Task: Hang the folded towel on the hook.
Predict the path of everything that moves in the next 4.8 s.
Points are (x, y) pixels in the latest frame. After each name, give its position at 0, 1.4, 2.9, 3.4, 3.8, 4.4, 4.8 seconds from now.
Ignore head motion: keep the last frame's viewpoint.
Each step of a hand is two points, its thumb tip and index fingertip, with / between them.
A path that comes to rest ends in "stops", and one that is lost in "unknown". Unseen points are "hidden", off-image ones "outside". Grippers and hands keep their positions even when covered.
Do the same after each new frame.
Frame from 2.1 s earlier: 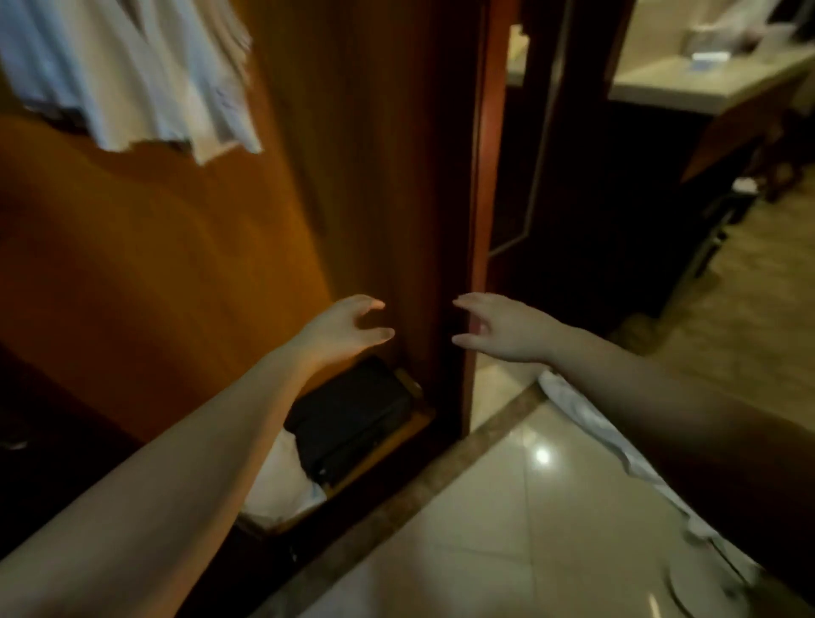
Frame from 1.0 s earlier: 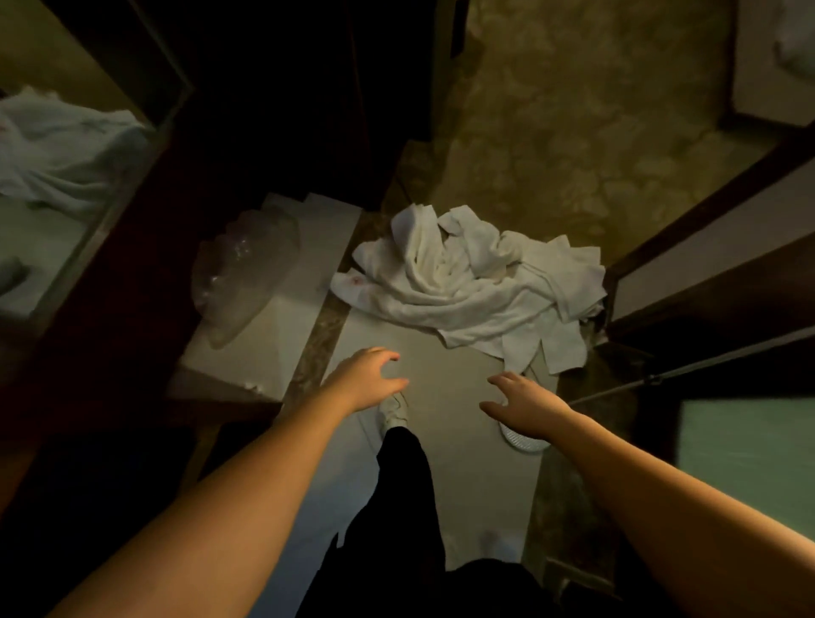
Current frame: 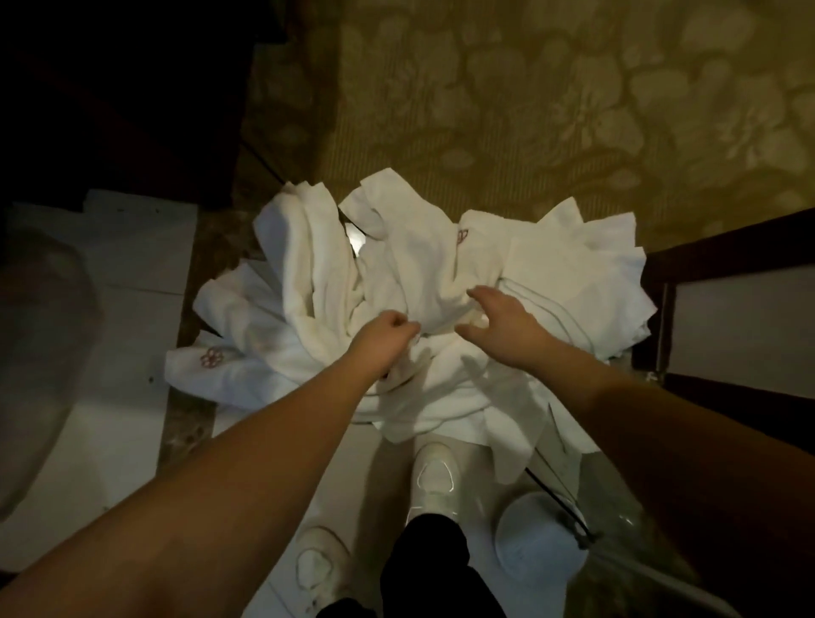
white hand towel with red flower emblem: (414, 261) outside hidden hidden hidden hidden hidden
left hand: (417, 319)/(409, 319) outside unknown

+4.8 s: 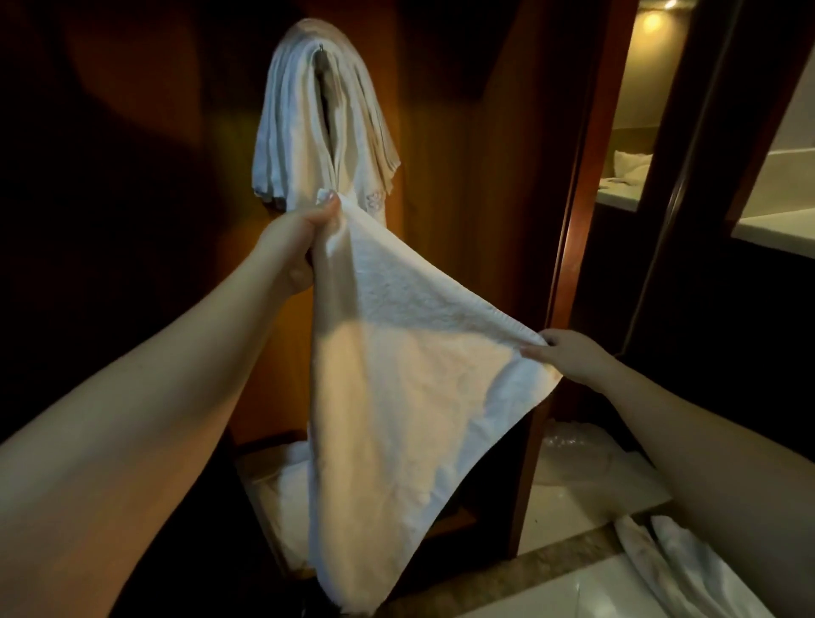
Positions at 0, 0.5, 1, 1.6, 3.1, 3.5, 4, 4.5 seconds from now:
white hand towel with red flower emblem: (397, 382) (410, 395) (449, 469) (451, 443) (428, 412) (428, 390) (423, 394) (429, 399)
left hand: (347, 193)/(343, 212) (343, 276)/(344, 304) (409, 348)/(432, 358) (437, 355)/(462, 361) (400, 327)/(410, 324) (358, 303)/(366, 298) (372, 309)/(380, 300) (358, 304)/(367, 298)
right hand: (519, 348)/(535, 359) (490, 351)/(488, 334) (454, 380)/(439, 357) (447, 360)/(447, 362) (501, 388)/(508, 390) (494, 307)/(489, 304) (495, 309)/(497, 310) (503, 282)/(490, 286)

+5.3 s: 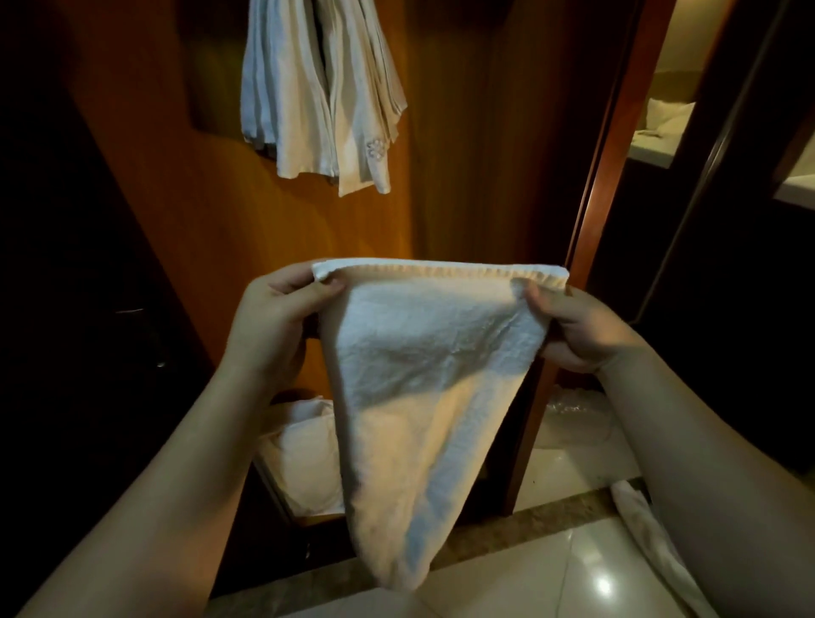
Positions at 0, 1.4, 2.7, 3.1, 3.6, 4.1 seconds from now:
white hand towel with red flower emblem: (423, 389) (423, 425) (449, 461) (478, 434) (476, 383) (436, 394)
left hand: (341, 276)/(358, 269) (405, 388)/(419, 383) (402, 337)/(437, 367) (445, 400)/(453, 380) (470, 299)/(474, 298) (413, 240)/(410, 245)
right hand: (523, 290)/(486, 285) (434, 382)/(413, 385) (450, 404)/(434, 354) (494, 329)/(440, 297) (492, 322)/(469, 347) (448, 344)/(430, 353)

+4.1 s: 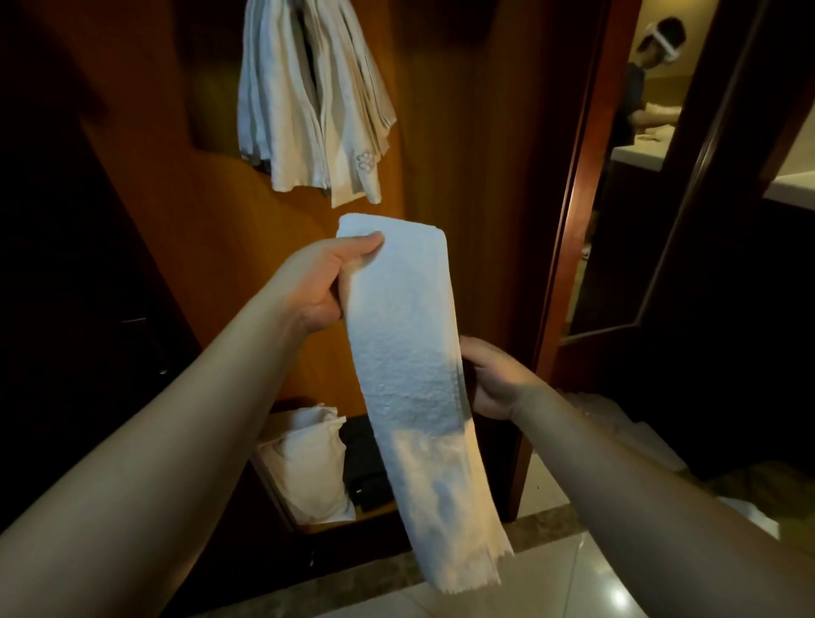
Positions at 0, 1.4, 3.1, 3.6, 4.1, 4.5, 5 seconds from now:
white hand towel with red flower emblem: (414, 389) (425, 375) (326, 114) (272, 72) outside outside outside
left hand: (388, 244)/(388, 249) (387, 207)/(375, 204) unknown
right hand: (425, 342)/(409, 351) (425, 351)/(422, 364) (344, 15)/(353, 71) (350, 35)/(359, 79) outside/(334, 17) outside outside

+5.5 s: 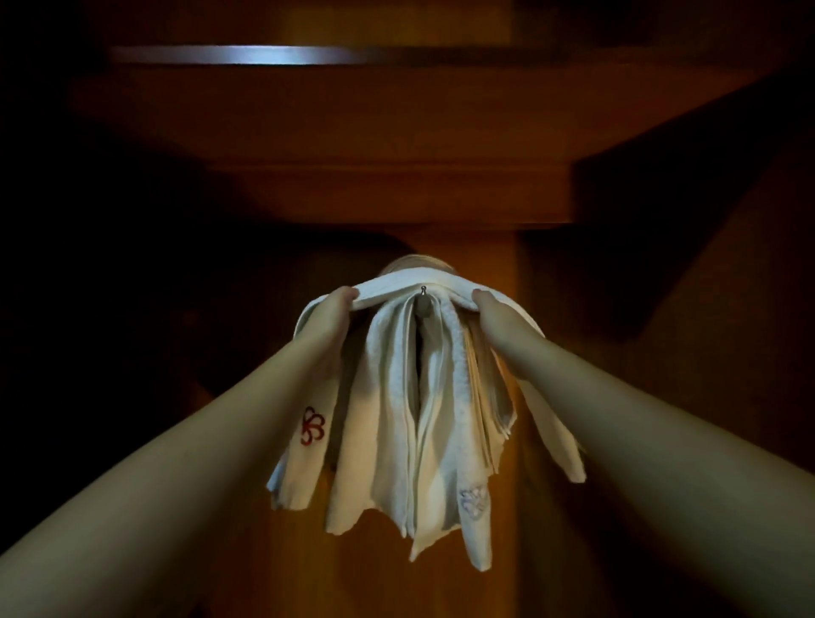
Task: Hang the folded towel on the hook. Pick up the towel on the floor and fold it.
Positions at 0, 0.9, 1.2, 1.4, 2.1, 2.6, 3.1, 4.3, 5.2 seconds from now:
white hand towel with red flower emblem: (414, 279) (355, 358) (352, 394) stops
left hand: (365, 291)/(373, 308) (361, 442)/(375, 456) (329, 562)/(334, 572) outside unknown
right hand: (476, 288)/(468, 302) (482, 378)/(470, 427) (491, 505)/(504, 510) outside/(535, 606) unknown

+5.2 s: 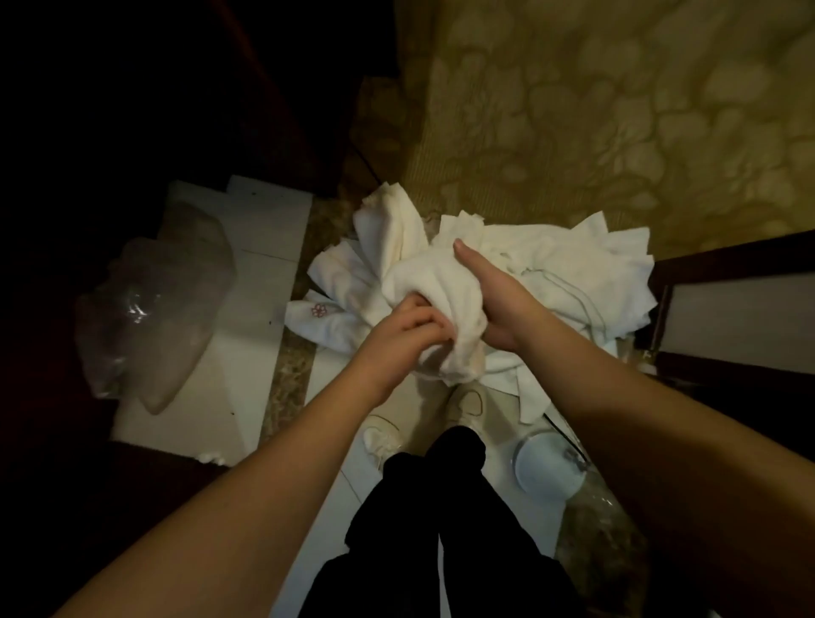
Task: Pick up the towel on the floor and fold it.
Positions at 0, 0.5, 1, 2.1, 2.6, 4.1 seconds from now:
white hand towel: (446, 306) (413, 328) hidden hidden hidden hidden
left hand: (451, 336)/(449, 334) (248, 202)/(297, 185) unknown
right hand: (445, 243)/(425, 272) (587, 109)/(404, 205) unknown

